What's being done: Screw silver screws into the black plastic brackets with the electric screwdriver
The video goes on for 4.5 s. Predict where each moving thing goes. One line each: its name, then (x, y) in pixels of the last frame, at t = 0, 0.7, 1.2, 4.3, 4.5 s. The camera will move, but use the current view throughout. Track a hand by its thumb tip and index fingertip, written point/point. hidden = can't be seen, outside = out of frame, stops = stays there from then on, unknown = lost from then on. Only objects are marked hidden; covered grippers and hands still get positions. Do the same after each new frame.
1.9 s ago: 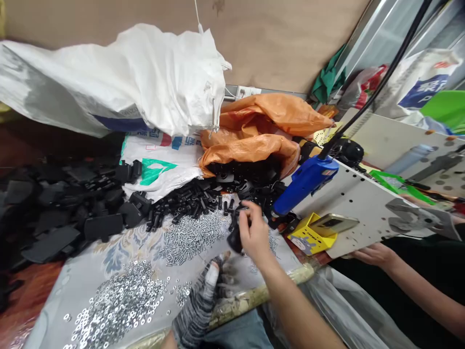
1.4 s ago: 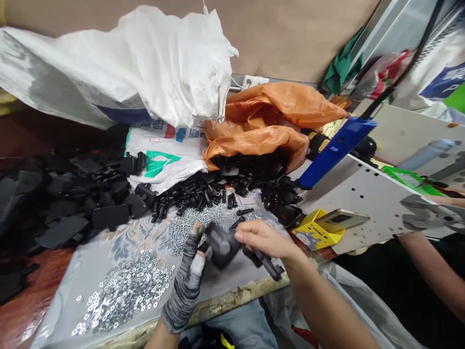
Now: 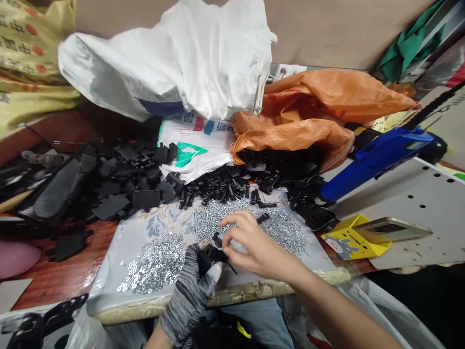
black plastic bracket plate: (207, 260) (183, 259) (196, 268) hidden hidden
black plastic clamp body: (222, 252) (202, 252) (205, 246) hidden hidden
black plastic bracket plate: hidden hidden hidden (145, 217) (154, 221)
small black plastic peg: hidden hidden hidden (195, 199) (215, 205)
left hand: (217, 261)/(212, 249) (194, 256)/(187, 250) (196, 274)/(201, 256) (134, 227)/(135, 218) unknown
right hand: (228, 246)/(227, 248) (217, 254)/(213, 249) (219, 256)/(214, 256) (196, 207)/(193, 207) (208, 208)/(204, 205)

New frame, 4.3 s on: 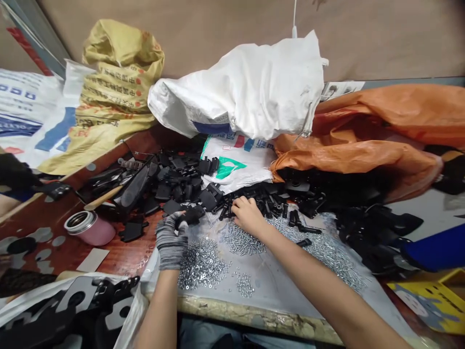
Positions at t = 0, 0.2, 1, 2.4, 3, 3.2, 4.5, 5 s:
blue electric screwdriver: (440, 249) (440, 249) (440, 249) (440, 249) (409, 202) (394, 238) outside outside
black plastic bracket plate: (192, 215) (199, 220) (245, 248) (284, 280) (279, 278) (278, 275) hidden (278, 248)
black plastic clamp body: hidden hidden hidden hidden hidden hidden (316, 216) (315, 271)
small black plastic peg: (234, 207) (255, 215) (256, 244) (305, 298) (301, 291) (300, 287) hidden hidden
right hand: (234, 214)/(231, 214) (248, 217)/(244, 213) (262, 253)/(256, 241) (308, 271)/(300, 268) (354, 213)/(379, 194) (329, 239)/(336, 219) (317, 200)/(319, 194) (298, 240)/(294, 236)

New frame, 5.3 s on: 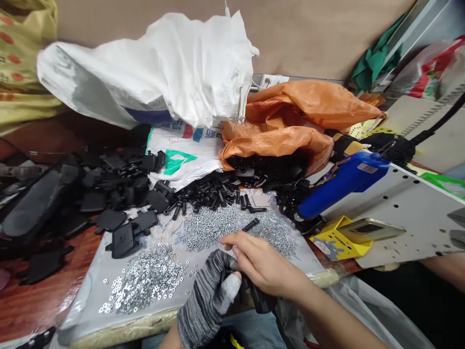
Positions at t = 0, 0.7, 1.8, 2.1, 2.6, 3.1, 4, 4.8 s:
black plastic bracket plate: (234, 274) (216, 294) (204, 278) (201, 272) (162, 265) (188, 277) (190, 270) (224, 274)
black plastic clamp body: (258, 291) (235, 293) (225, 279) (221, 270) (185, 256) (196, 252) (197, 249) (249, 278)
left hand: (237, 270)/(240, 255) (220, 281)/(223, 282) (214, 282)/(214, 259) (211, 272)/(209, 253) (176, 261)/(169, 249) (190, 279)/(194, 258) (188, 272)/(196, 257) (235, 274)/(231, 269)
right hand: (236, 252)/(219, 243) (230, 239)/(222, 240) (214, 275)/(202, 270) (212, 266)/(201, 261) (212, 266)/(209, 268) (208, 271)/(196, 256) (209, 260)/(202, 254) (288, 222)/(307, 207)

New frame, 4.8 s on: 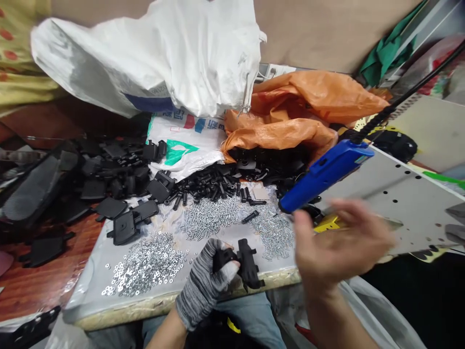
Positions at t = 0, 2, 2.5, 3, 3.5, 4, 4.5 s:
black plastic bracket plate: (124, 228) (124, 228) (122, 229) (172, 234) (193, 234) (204, 242) (212, 250)
small black plastic peg: hidden hidden (172, 211) (183, 230) (204, 234) (214, 235) hidden

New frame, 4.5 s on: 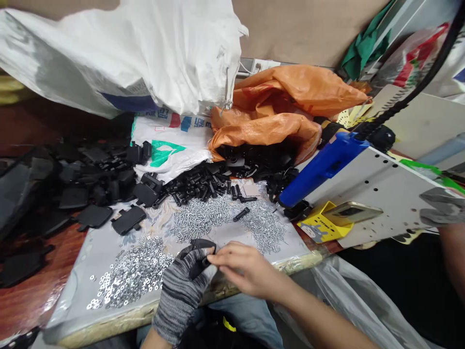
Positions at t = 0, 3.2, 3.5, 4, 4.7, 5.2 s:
black plastic bracket plate: (201, 254) hidden (215, 252) (219, 263) (193, 275) (196, 265)
black plastic clamp body: hidden (228, 194) (244, 253) (235, 275) (211, 270) (211, 262)
right hand: (226, 260)/(213, 254) (230, 183)/(234, 194) (225, 220)/(221, 217) (213, 252)/(211, 225) (212, 232)/(205, 230) (196, 264)/(188, 257)

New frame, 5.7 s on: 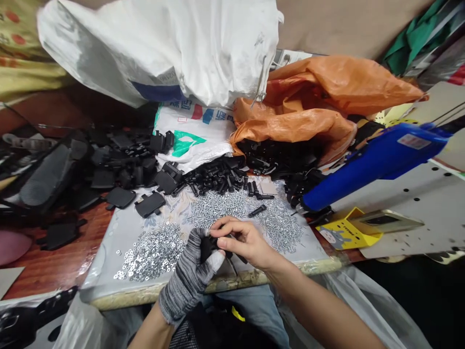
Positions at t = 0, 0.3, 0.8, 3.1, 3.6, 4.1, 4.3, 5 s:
black plastic bracket plate: (209, 247) (199, 246) (202, 253) hidden hidden hidden hidden hidden
black plastic clamp body: (231, 244) (212, 239) (208, 233) hidden hidden hidden hidden hidden
black plastic bracket plate: (150, 205) (150, 205) (150, 205) (150, 205) (150, 205) (150, 205) (148, 208) (209, 240)
small black plastic peg: hidden hidden hidden hidden (226, 187) (236, 190) (247, 198) (220, 232)
left hand: (220, 249)/(218, 235) (208, 243)/(203, 234) (205, 255)/(207, 243) unknown
right hand: (220, 243)/(216, 239) (220, 242)/(213, 236) (222, 244)/(219, 242) (279, 220)/(326, 194) (222, 191)/(224, 186) (234, 192)/(235, 190) (245, 202)/(248, 196) (226, 240)/(219, 231)

